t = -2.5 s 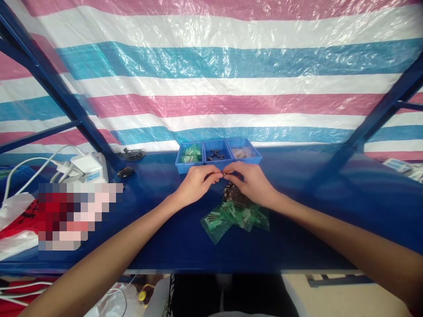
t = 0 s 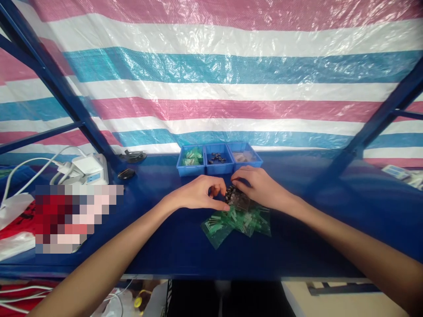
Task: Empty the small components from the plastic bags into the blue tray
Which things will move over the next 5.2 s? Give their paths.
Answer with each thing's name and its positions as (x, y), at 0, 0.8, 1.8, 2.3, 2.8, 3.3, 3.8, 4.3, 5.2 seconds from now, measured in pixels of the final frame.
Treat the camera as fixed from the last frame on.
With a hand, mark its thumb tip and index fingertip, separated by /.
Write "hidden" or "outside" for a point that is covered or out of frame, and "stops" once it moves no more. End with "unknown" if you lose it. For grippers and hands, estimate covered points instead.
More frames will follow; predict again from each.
green plastic bag of small parts: (216, 229) (217, 186) (228, 176) (229, 175) (230, 175) (228, 170) (232, 176) (234, 169) (226, 169)
left hand: (229, 211)/(224, 198) (221, 184)/(215, 178) (220, 182)/(225, 176) (222, 177)/(224, 176) (227, 184)/(227, 168) (221, 177)/(224, 175) (229, 187)/(223, 178) (220, 180)/(230, 176) (224, 178)/(218, 160)
right hand: (234, 182)/(231, 185) (232, 187)/(222, 179) (231, 174)/(235, 172) (231, 178)/(231, 175) (231, 175)/(240, 182) (237, 167)/(232, 180) (236, 173)/(236, 169) (241, 163)/(236, 175) (233, 174)/(231, 173)

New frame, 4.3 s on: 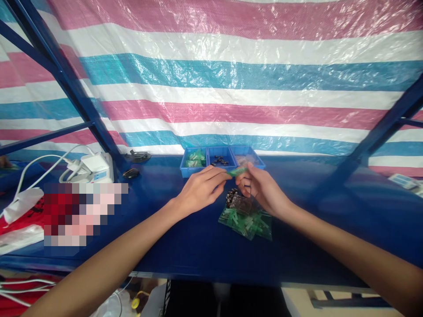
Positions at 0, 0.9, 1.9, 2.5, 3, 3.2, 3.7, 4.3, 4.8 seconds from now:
green plastic bag of small parts: (237, 172) (228, 172) (194, 159) stops
left hand: (223, 182)/(232, 179) (226, 180)/(221, 162) (187, 162)/(192, 160) (223, 189)/(223, 188) (230, 201)/(233, 195) (228, 198)/(231, 195) (224, 193)/(227, 192) (220, 191)/(223, 192) (222, 189)/(225, 185)
right hand: (244, 166)/(238, 178) (236, 177)/(234, 176) (201, 161)/(198, 167) (240, 186)/(232, 190) stops

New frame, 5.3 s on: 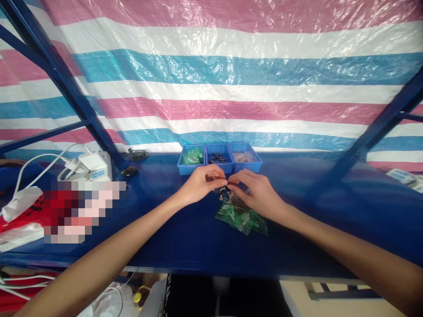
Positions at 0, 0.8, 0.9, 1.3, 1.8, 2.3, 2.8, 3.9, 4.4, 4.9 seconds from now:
right hand: (231, 186)/(229, 187) (234, 183)/(231, 186) (233, 184)/(231, 188) (233, 186)/(231, 190) (231, 183)/(237, 192) (234, 184)/(228, 182) (232, 181)/(229, 183) (231, 181)/(229, 181) (232, 181)/(231, 188) (230, 184)/(231, 187)

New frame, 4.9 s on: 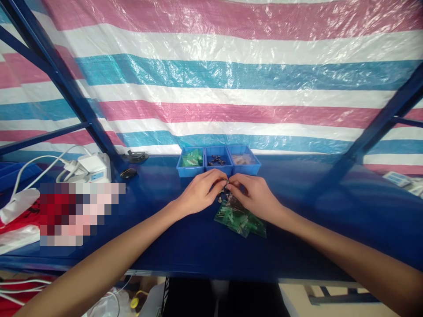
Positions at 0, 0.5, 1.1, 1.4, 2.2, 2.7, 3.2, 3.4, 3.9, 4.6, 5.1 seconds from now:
small black component: (228, 181) (227, 182) (225, 184) (226, 183) (226, 184) (224, 183) (224, 185) (227, 180) (217, 165) hidden hidden
left hand: (224, 182)/(228, 182) (225, 183)/(228, 182) (227, 188)/(221, 192) (228, 188)/(223, 189) (226, 189)/(224, 190) (221, 188)/(222, 191) (224, 188)/(226, 190) (222, 186)/(223, 181) (209, 184)/(211, 178) (116, 184)/(115, 181) (214, 198)/(213, 186)
right hand: (229, 186)/(230, 189) (228, 184)/(230, 189) (230, 184)/(228, 185) (230, 184)/(227, 185) (232, 186)/(227, 186) (231, 187)/(225, 185) (230, 190)/(225, 189) (231, 183)/(229, 183) (220, 169)/(217, 169) (225, 186)/(223, 189) (227, 189)/(227, 190)

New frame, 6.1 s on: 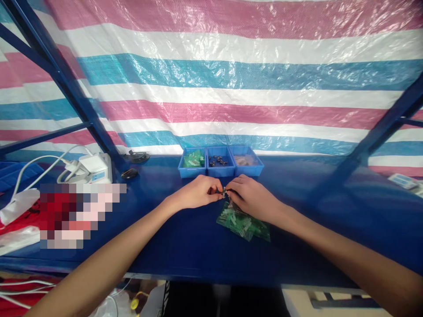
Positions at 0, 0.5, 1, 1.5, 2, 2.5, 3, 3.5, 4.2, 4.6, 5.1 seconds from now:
small black component: (224, 191) (224, 185) stops
left hand: (223, 197)/(221, 196) (222, 188)/(223, 187) (226, 185)/(226, 185) (226, 186)/(226, 184) (227, 185)/(226, 190) (226, 186)/(229, 183) (227, 183)/(227, 183) (228, 186)/(229, 182) (227, 182)/(227, 186) (228, 182)/(226, 183) (224, 186)/(223, 187)
right hand: (228, 192)/(226, 196) (229, 186)/(225, 188) (228, 188)/(227, 190) (229, 183)/(228, 185) (229, 187)/(228, 190) (229, 185)/(230, 191) (229, 183)/(228, 187) stops

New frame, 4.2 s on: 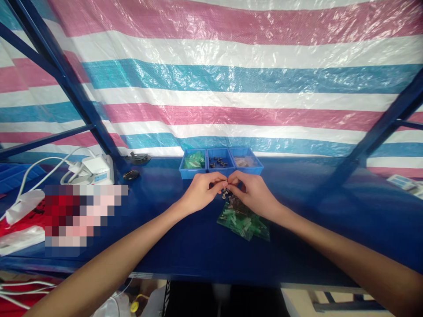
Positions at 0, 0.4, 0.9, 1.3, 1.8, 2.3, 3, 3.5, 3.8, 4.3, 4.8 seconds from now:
small black component: (227, 183) (227, 182) (226, 183) (219, 164) hidden hidden hidden hidden hidden hidden hidden
small black component: hidden hidden hidden hidden hidden hidden (223, 190) (224, 184) (225, 183) (228, 181) (228, 181)
left hand: (228, 183)/(228, 186) (228, 183)/(226, 183) (225, 187)/(224, 188) (216, 176)/(219, 168) (227, 195)/(226, 188) (225, 196)/(223, 194) (220, 192)/(221, 193) (225, 186)/(225, 191) (222, 184)/(225, 188) (221, 190)/(224, 185) (216, 190)/(217, 191)
right hand: (229, 185)/(229, 187) (229, 185)/(229, 185) (229, 186)/(228, 187) (222, 166)/(223, 169) (230, 179)/(228, 181) (227, 192)/(227, 195) (228, 190)/(227, 194) (227, 190)/(227, 189) (229, 187)/(226, 187) (232, 184)/(229, 184) (232, 185)/(230, 185)

